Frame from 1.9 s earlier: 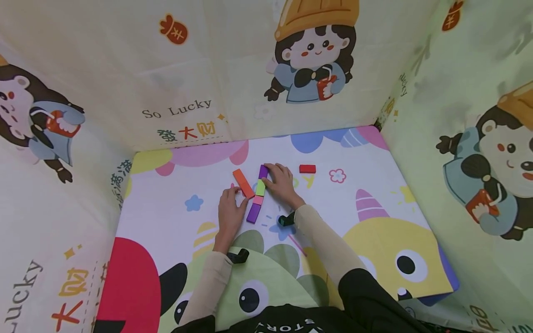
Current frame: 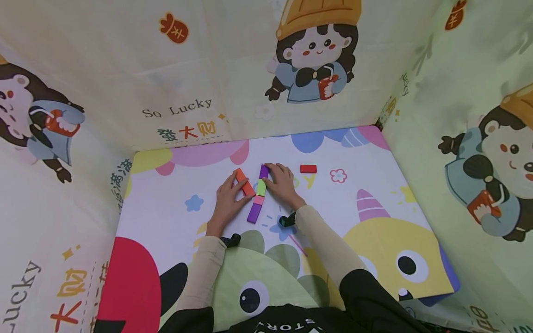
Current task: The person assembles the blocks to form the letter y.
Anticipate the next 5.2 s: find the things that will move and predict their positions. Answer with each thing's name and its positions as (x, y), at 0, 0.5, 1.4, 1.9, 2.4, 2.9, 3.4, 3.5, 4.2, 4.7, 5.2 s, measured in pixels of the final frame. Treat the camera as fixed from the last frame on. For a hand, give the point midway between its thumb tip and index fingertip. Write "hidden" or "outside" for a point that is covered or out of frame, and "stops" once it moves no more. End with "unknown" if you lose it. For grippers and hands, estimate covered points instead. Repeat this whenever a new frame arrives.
left hand: (248, 188) (249, 190) (240, 178) (242, 182) (242, 182) (243, 183) (233, 179) (231, 183) (251, 208) (255, 209) (256, 208)

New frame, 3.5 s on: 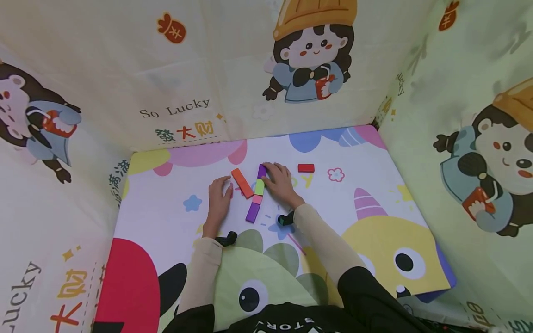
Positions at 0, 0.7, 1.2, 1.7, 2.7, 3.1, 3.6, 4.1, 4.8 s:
left hand: (229, 183) (250, 208) (253, 208) (255, 208) (253, 205) (253, 203) (253, 204) (253, 204) (252, 210)
right hand: (261, 171) (281, 169) (304, 165) (306, 167) (305, 167) (305, 167) (305, 167) (305, 167) (302, 172)

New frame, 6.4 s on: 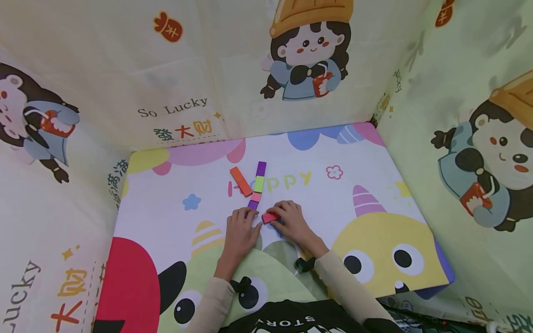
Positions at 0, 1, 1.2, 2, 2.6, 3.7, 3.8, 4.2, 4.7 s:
red rectangular block: (270, 217) (259, 226) stops
left hand: (258, 220) (249, 229) (249, 230) (248, 218) (251, 204) stops
right hand: (268, 219) (258, 227) (261, 218) (268, 179) (264, 165) stops

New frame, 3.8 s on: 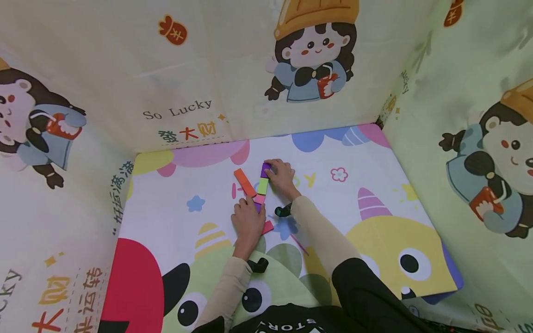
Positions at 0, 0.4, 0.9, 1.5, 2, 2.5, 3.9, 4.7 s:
left hand: (255, 205) (256, 204) (255, 204) (255, 204) (256, 205) (256, 204) (255, 208) (261, 231)

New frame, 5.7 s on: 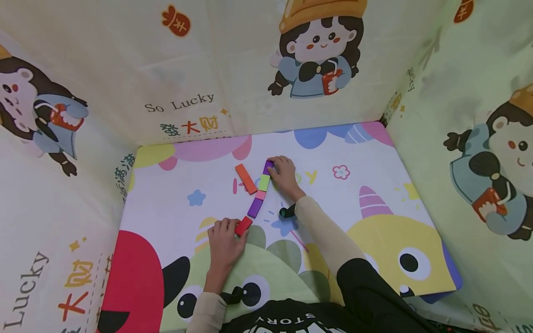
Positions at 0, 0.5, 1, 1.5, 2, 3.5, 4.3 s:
left hand: (242, 229) (245, 226) (249, 221) stops

